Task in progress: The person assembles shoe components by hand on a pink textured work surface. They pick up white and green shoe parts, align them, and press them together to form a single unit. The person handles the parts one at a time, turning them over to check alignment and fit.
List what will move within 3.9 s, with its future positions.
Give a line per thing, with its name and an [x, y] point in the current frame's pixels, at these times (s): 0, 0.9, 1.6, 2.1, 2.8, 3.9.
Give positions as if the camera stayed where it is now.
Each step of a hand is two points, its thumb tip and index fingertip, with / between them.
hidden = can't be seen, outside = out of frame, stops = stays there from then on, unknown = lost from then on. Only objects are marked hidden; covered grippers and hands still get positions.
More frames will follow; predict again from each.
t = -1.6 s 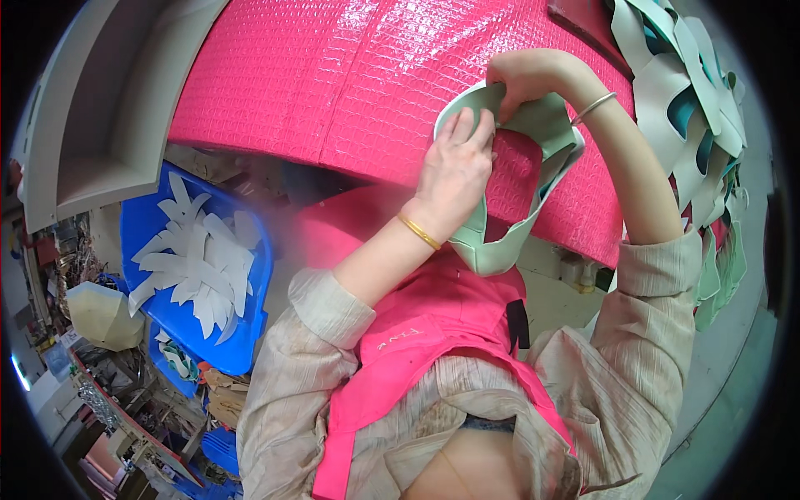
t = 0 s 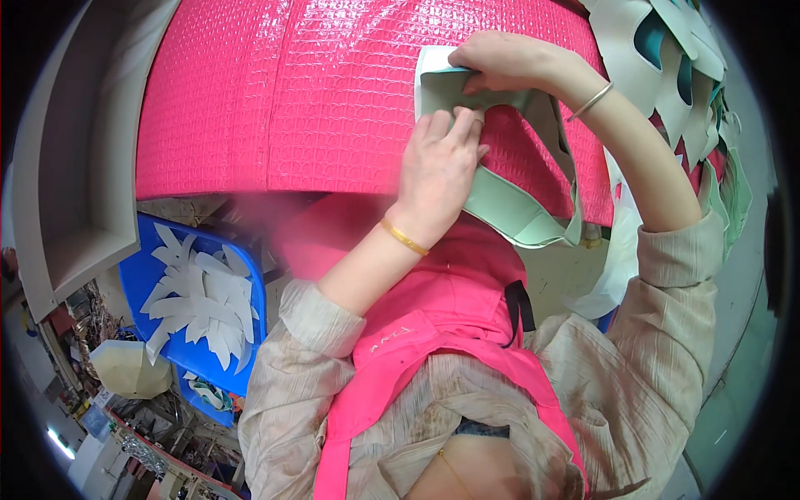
left hand: [478, 156]/[475, 118] [496, 133]/[487, 118] [542, 91]/[539, 78] [473, 160]/[476, 123] [504, 148]/[496, 116] [520, 163]/[534, 140]
right hand: [473, 91]/[466, 71] [534, 120]/[546, 95] [527, 148]/[521, 121] [502, 96]/[521, 88] [512, 95]/[521, 74] [572, 149]/[566, 101]

